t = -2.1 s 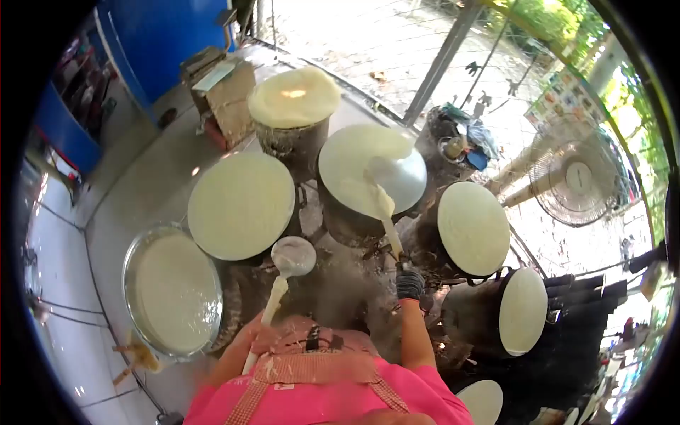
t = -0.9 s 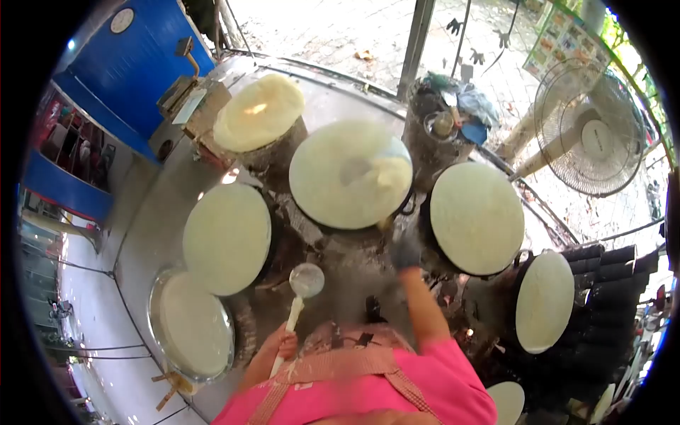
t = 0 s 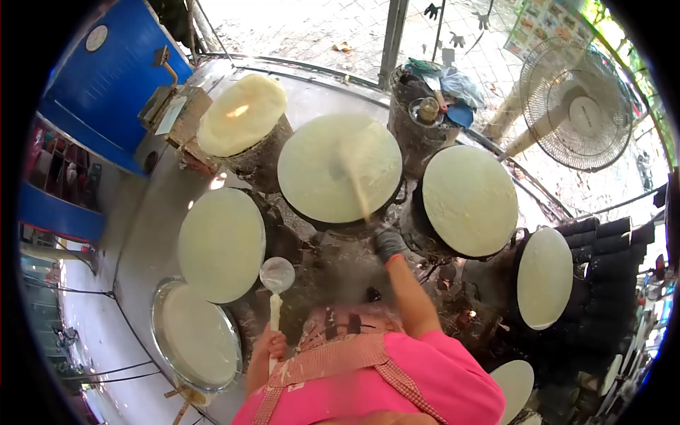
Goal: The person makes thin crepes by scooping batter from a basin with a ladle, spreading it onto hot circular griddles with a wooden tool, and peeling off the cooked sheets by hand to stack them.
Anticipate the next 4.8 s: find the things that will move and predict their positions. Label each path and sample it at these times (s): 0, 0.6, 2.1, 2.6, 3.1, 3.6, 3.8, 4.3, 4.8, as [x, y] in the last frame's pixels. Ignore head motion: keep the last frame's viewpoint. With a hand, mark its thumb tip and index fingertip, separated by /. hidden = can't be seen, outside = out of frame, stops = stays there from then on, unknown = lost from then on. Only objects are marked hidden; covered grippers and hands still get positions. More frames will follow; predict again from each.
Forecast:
metal ladle with batter-coated handle: [276, 301] [271, 255] [411, 350] [464, 383] [442, 395] [409, 400] [410, 379] [440, 323] [423, 345]
long wooden spreader: [359, 191] [365, 175] [508, 340] outside outside [485, 393] [506, 384] [494, 356] [451, 325]
left hand: [279, 333]/[279, 322] [270, 278]/[267, 291] [388, 355]/[398, 359] [450, 378]/[452, 386] [427, 392]/[427, 397] [396, 403]/[399, 405] [397, 384]/[400, 385] [427, 332]/[426, 330] [413, 359]/[417, 355]
right hand: [380, 225]/[378, 224] [399, 197]/[398, 193] [478, 378]/[481, 375] outside outside outside [470, 413]/[475, 411] [472, 398]/[480, 397] [475, 339]/[477, 337]

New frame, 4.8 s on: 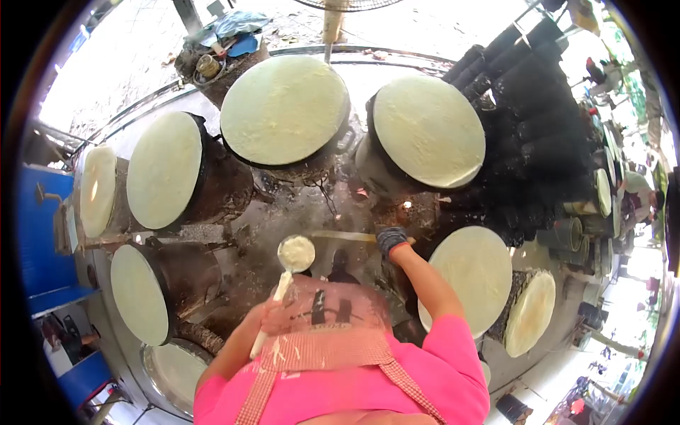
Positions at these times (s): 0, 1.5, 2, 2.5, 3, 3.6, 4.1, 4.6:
metal ladle with batter-coated handle: [286, 279] [255, 270] [236, 274] [234, 276] [227, 268] [298, 283] [346, 351] [338, 315]
long wooden spreader: [342, 236] [375, 199] [506, 177] [503, 168] [461, 180] [386, 269] [420, 301] [599, 273]
thin round crepe: [470, 278] [470, 278] [470, 278] [470, 278] [470, 278] [470, 278] [469, 289] [532, 277]
thin round crepe: [428, 132] [428, 132] [446, 114] [445, 112] [432, 127] stops
round iron griddle: [427, 134] [427, 134] [444, 116] [443, 115] [430, 129] stops
left hand: [281, 300]/[288, 294] [244, 294]/[254, 286] [228, 298]/[234, 297] [227, 299]/[232, 296] [221, 291]/[227, 281] [274, 298]/[270, 306] [326, 361]/[316, 373] [322, 323]/[310, 334]
right hand: [381, 236]/[383, 233] [369, 245]/[368, 244] [474, 159]/[475, 154] [472, 152]/[472, 147] [420, 173]/[419, 176] [394, 327]/[404, 320] [461, 335]/[463, 332] [562, 323]/[562, 324]

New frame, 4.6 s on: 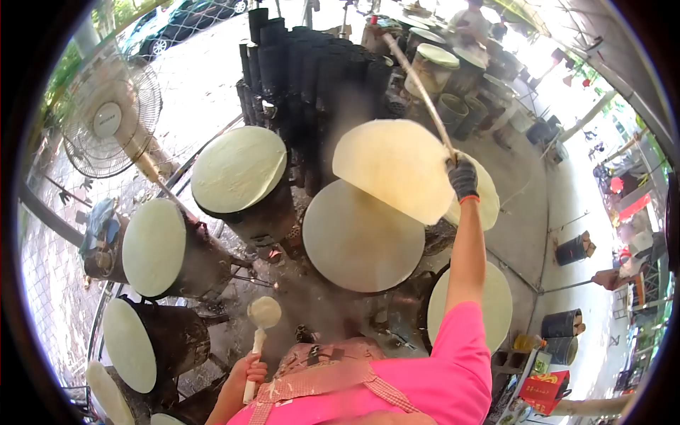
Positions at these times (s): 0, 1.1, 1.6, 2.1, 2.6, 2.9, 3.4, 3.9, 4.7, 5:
metal ladle with batter-coated handle: [259, 336] [310, 337] outside outside hidden hidden outside [337, 240] [322, 209] [283, 253]
long wooden spreader: [422, 93] [498, 169] [209, 399] outside hidden hidden outside [425, 271] [379, 214] [375, 234]
thin round crepe: [395, 168] [459, 188] hidden hidden hidden hidden [460, 188] stops
left hand: [256, 350]/[251, 363] [310, 358]/[316, 349] outside outside unknown
right hand: [450, 159]/[454, 159] [495, 199]/[497, 203] [254, 377]/[252, 369] outside outside outside outside/[293, 423] [442, 328]/[447, 319] [396, 257]/[397, 257] [386, 262]/[389, 261]

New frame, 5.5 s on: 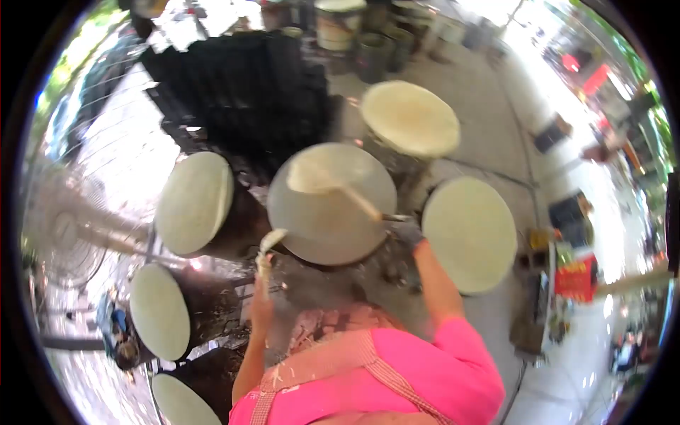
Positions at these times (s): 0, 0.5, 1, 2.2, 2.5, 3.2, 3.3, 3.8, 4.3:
metal ladle with batter-coated handle: [263, 262] [266, 295] [269, 324] [253, 354] [244, 367] [265, 364] [267, 361] [290, 343] [257, 347]
long wooden spreader: [353, 195] [331, 189] [329, 217] [361, 266] [330, 278] [310, 265] [362, 241] [371, 172] [371, 238]
left hand: [267, 299]/[258, 278] [287, 331]/[270, 312] [295, 351]/[274, 338] [270, 384]/[254, 367] [263, 400]/[247, 382] [277, 394]/[271, 380] [279, 390]/[278, 383] [305, 373]/[295, 358] [271, 370]/[269, 370]
right hand: [381, 221]/[378, 223] [373, 201]/[373, 204] [372, 211]/[372, 212] [400, 309]/[400, 300] [353, 309]/[356, 306] [364, 291]/[367, 287] [384, 280]/[385, 279] [394, 209]/[397, 212] [383, 269]/[383, 267]

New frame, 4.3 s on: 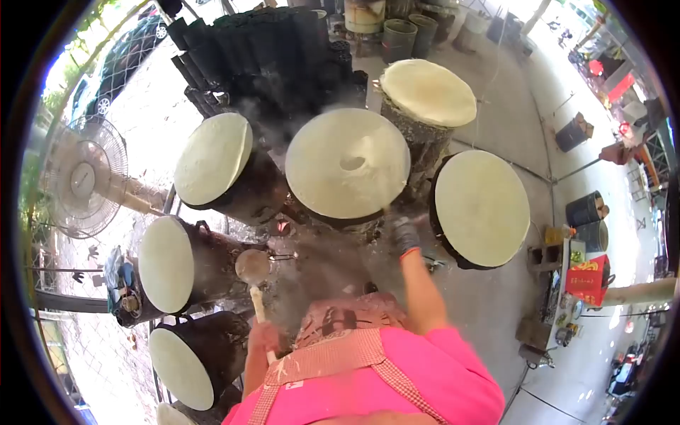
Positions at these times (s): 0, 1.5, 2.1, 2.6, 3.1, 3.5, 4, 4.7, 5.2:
metal ladle with batter-coated handle: [256, 293] [299, 245] [468, 232] [463, 225] [412, 247] [320, 321] [271, 349] [187, 249] [181, 185]
long wooden spreader: [382, 191] [372, 206] [498, 239] [486, 239] [495, 234] [387, 254] [254, 201] [218, 159] [211, 168]
left hand: [267, 319]/[265, 319] [297, 261]/[303, 257] [469, 244]/[463, 249] [470, 239]/[466, 239] [398, 273]/[400, 271] [328, 327]/[329, 334] [279, 357]/[283, 357] [196, 255]/[197, 263] [192, 181]/[190, 185]
right hand: [392, 223]/[393, 223] [391, 253]/[394, 250] [497, 287]/[498, 280] [493, 288]/[494, 285] [492, 281]/[494, 279] [426, 286]/[422, 280] [306, 216]/[313, 203] [256, 174]/[253, 170] [244, 172]/[248, 171]

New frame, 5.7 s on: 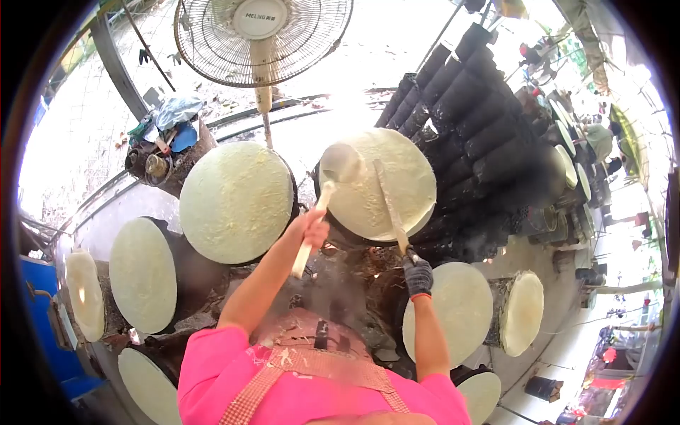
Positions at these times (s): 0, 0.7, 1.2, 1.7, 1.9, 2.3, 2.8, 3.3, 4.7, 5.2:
metal ladle with batter-coated handle: [327, 191] [274, 340] outside outside outside outside outside outside [300, 341] [286, 293]
long wooden spreader: [390, 207] [380, 207] [250, 342] [184, 419] outside outside [177, 414] [180, 416] [351, 238] [343, 128]
thin round crepe: [377, 184] [377, 184] [377, 184] [377, 184] [377, 184] [377, 184] [377, 184] [377, 184] [378, 179] [373, 158]
left hand: [324, 210]/[318, 217] [273, 356]/[278, 353] outside outside outside outside outside outside [289, 355]/[298, 354] [281, 311]/[279, 312]
right hand: [403, 259]/[406, 253] [401, 255]/[404, 250] [316, 367]/[313, 364] [219, 421]/[214, 413] outside/[205, 424] outside [210, 414]/[211, 407] [204, 420]/[205, 413] [399, 243]/[396, 234] [409, 159]/[414, 155]

